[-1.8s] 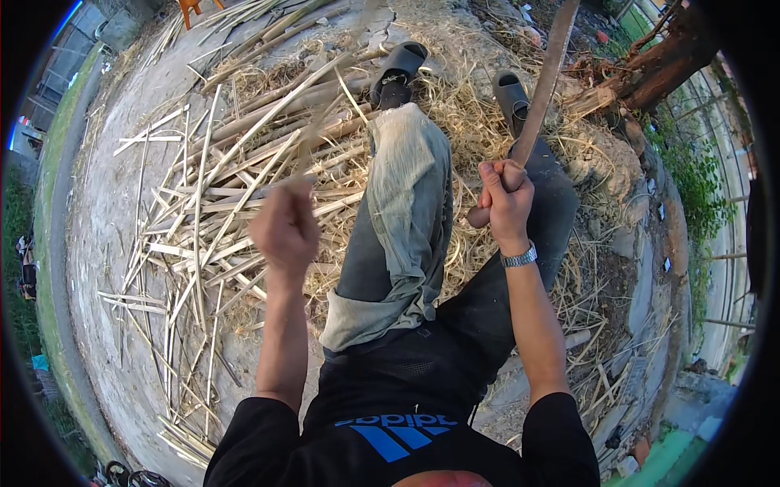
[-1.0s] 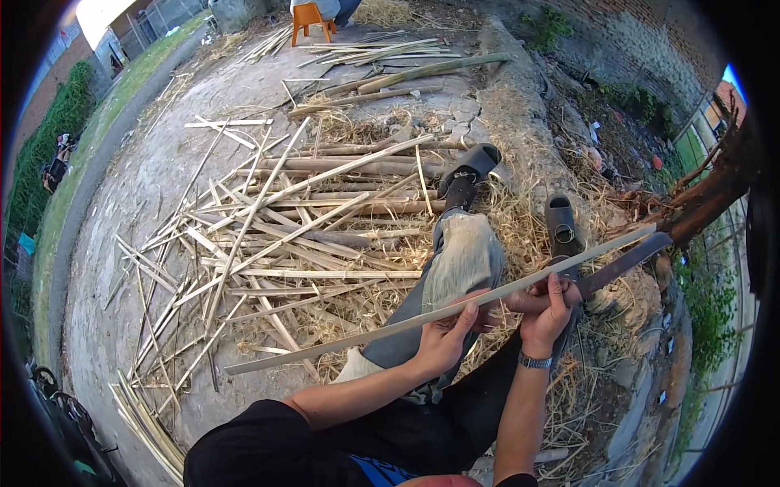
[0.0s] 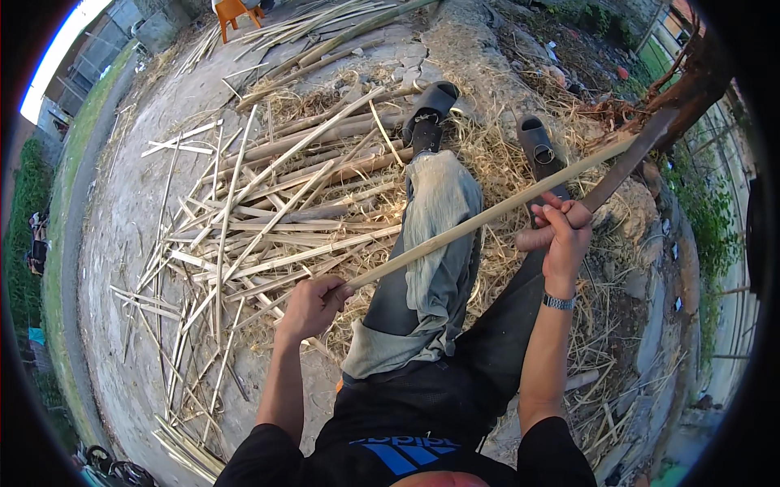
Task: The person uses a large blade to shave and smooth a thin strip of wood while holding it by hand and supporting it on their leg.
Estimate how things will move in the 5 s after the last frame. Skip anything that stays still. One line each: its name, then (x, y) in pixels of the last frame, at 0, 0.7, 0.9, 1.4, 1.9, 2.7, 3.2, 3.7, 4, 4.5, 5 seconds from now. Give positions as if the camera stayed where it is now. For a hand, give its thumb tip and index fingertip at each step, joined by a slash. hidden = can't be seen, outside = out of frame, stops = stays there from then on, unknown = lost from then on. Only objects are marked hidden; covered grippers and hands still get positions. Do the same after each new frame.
machete with wooden handle: (606, 186) (383, 241) (394, 242) (479, 282) (403, 252) (398, 253) (399, 225) (427, 200) (531, 146) (406, 217) (428, 200)
thin bamboo strip: (469, 225) (482, 190) (462, 185) (472, 167) (483, 154) (472, 205) (487, 203) (490, 204) (463, 202) (481, 205) (460, 216)
left hand: (351, 285)/(345, 291) (394, 263)/(393, 265) (386, 256)/(384, 269) (395, 251)/(380, 262) (376, 250)/(375, 265) (383, 276)/(366, 287) (391, 276)/(374, 294) (393, 268)/(381, 291) (336, 291)/(328, 309) (343, 299)/(323, 306) (319, 300)/(300, 309)
right hand: (550, 200)/(562, 205) (437, 301)/(453, 282) (431, 307)/(456, 278) (493, 323)/(502, 329) (422, 314)/(442, 301) (428, 308)/(456, 306) (441, 282)/(461, 285) (460, 262)/(475, 275) (531, 187)/(539, 215) (455, 269)/(480, 275) (477, 252)/(490, 267)

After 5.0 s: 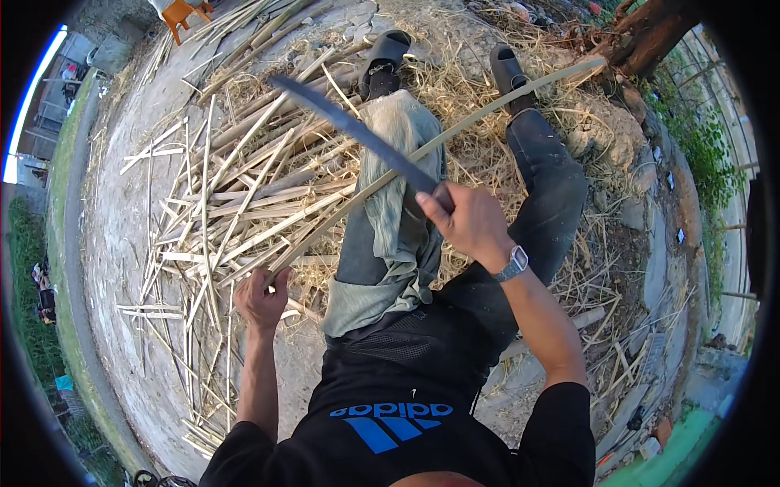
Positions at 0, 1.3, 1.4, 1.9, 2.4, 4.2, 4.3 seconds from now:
machete with wooden handle: (369, 141) (533, 56) (549, 65) (499, 140) (476, 74) (394, 97) (372, 105)
thin bamboo strip: (417, 155) (481, 158) (473, 154) (422, 147) (415, 149) (409, 155) (407, 159)
left hand: (288, 265)/(272, 277) (325, 239)/(324, 243) (321, 235)/(325, 250) (338, 237)/(336, 264) (347, 246)/(341, 272) (318, 268)/(314, 279) (318, 268)/(314, 279)
right hand: (430, 185)/(452, 201) (546, 94)/(533, 130) (561, 113)/(541, 144) (492, 189)/(483, 213) (479, 100)/(497, 132) (424, 148)/(457, 166) (415, 162)/(449, 177)

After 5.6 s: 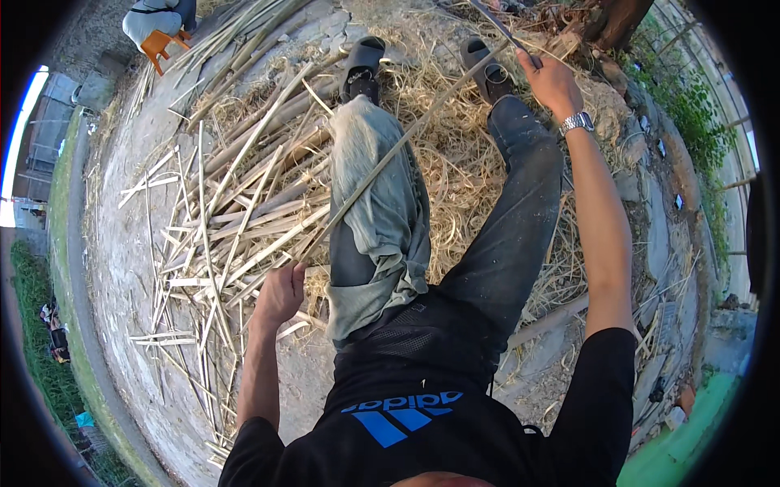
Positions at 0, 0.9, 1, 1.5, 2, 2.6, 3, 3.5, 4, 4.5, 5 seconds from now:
machete with wooden handle: (502, 29) (585, 28) (567, 40) (486, 83) (458, 82) (399, 117) (482, 73) (474, 78) (357, 149) (468, 73) (462, 68)
thin bamboo strip: (406, 138) (402, 141) (406, 146) (397, 154) (397, 146) (377, 165) (369, 174) (360, 182) (352, 187) (359, 173) (361, 175)
left hand: (301, 262)/(296, 278) (293, 274)/(289, 293) (293, 271)/(289, 290) (295, 266)/(291, 285) (301, 264)/(297, 282) (302, 267)/(296, 294) (298, 260)/(288, 293) (295, 260)/(285, 292) (304, 259)/(296, 291) (304, 247)/(293, 281) (304, 247)/(293, 280)
right hand: (514, 47)/(534, 76) (586, 65)/(579, 94) (567, 72)/(563, 100) (482, 132)/(485, 143) (457, 130)/(468, 140) (422, 170)/(436, 175) (473, 96)/(488, 113) (478, 76)/(490, 96) (400, 194)/(416, 198) (453, 75)/(469, 94) (444, 85)/(460, 110)

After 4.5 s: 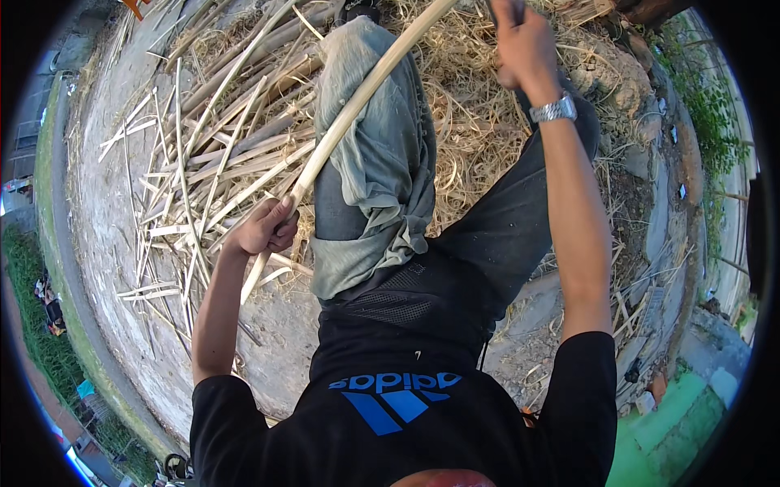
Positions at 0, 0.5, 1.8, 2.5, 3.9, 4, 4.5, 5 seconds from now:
machete with wooden handle: (497, 7) outside (325, 122) (361, 32) (532, 12) (523, 14) (388, 44) (541, 6)
thin bamboo strip: (353, 107) (356, 110) (357, 113) (123, 260) (308, 143) (326, 138) (359, 94) (355, 93)
left hand: (285, 193)/(274, 232) (286, 193)/(273, 231) (296, 185)/(287, 227) (183, 268)/(282, 170) (237, 160)/(225, 131) (245, 169)/(237, 163) (298, 167)/(295, 160) (265, 195)/(255, 205)
right hand: (480, 6)/(494, 30) (468, 15)/(483, 46) (399, 191)/(418, 190) (370, 199)/(379, 165) (557, 141)/(568, 116) (561, 127)/(572, 108) (443, 117)/(471, 118) (525, 25)/(521, 56)

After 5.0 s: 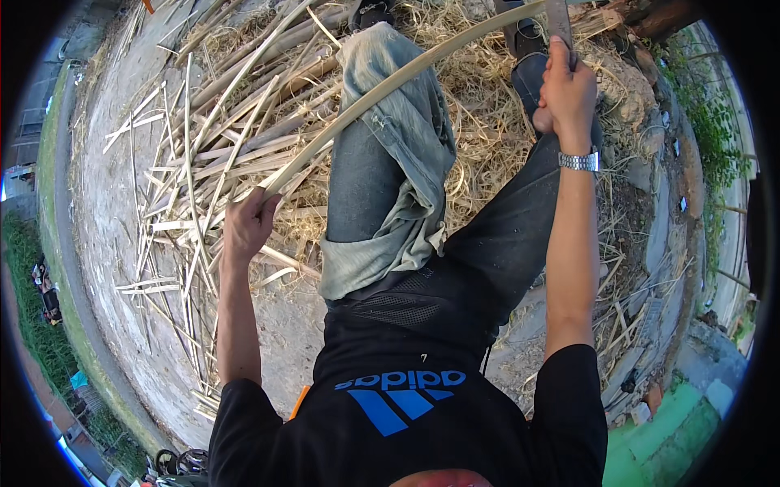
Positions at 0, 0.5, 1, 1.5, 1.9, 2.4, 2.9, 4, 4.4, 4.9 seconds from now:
machete with wooden handle: (558, 22) (509, 27) (412, 47) (428, 40) (365, 57) (436, 45) (504, 40) (439, 42) (537, 27) (443, 32)
thin bamboo strip: (372, 96) (359, 100) (375, 82) (384, 77) (405, 78) (382, 95) (387, 88) (397, 75) (398, 89) (413, 73)
left hand: (277, 192)/(266, 202) (277, 176)/(268, 183) (289, 164)/(275, 171) (288, 150)/(279, 148) (282, 152)/(274, 170) (249, 167)/(247, 189) (258, 156)/(253, 179) (287, 135)/(278, 152) (229, 190)/(209, 206) (280, 172)/(255, 195)
right hand: (542, 40)/(536, 70) (487, 49)/(498, 78) (454, 82)/(469, 109) (451, 74)/(468, 103) (427, 113)/(448, 139) (460, 83)/(476, 110) (504, 65)/(512, 98) (470, 81)/(470, 118) (536, 66)/(530, 93) (467, 84)/(465, 118)

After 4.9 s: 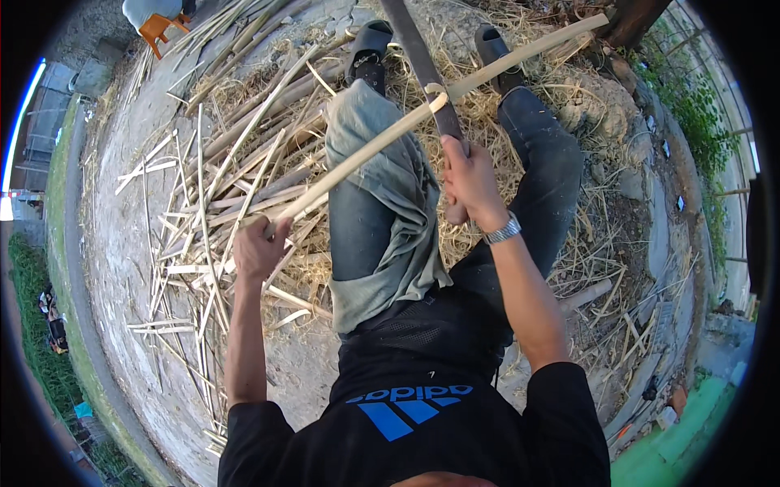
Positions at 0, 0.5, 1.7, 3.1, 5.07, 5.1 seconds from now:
machete with wooden handle: (430, 83) (457, 68) (467, 51) (297, 204) (342, 161) (356, 142)
thin bamboo strip: (408, 122) (414, 110) (345, 136) (402, 138) (377, 140) (375, 139)
left hand: (294, 217)/(272, 238) (311, 197)/(288, 225) (396, 232)/(397, 223) (330, 233)/(323, 238) (314, 261)/(314, 269) (314, 263)/(313, 272)
right hand: (455, 129)/(456, 160) (462, 120)/(464, 153) (482, 148)/(498, 142) (411, 253)/(434, 234) (400, 169)/(429, 175) (407, 164)/(436, 171)

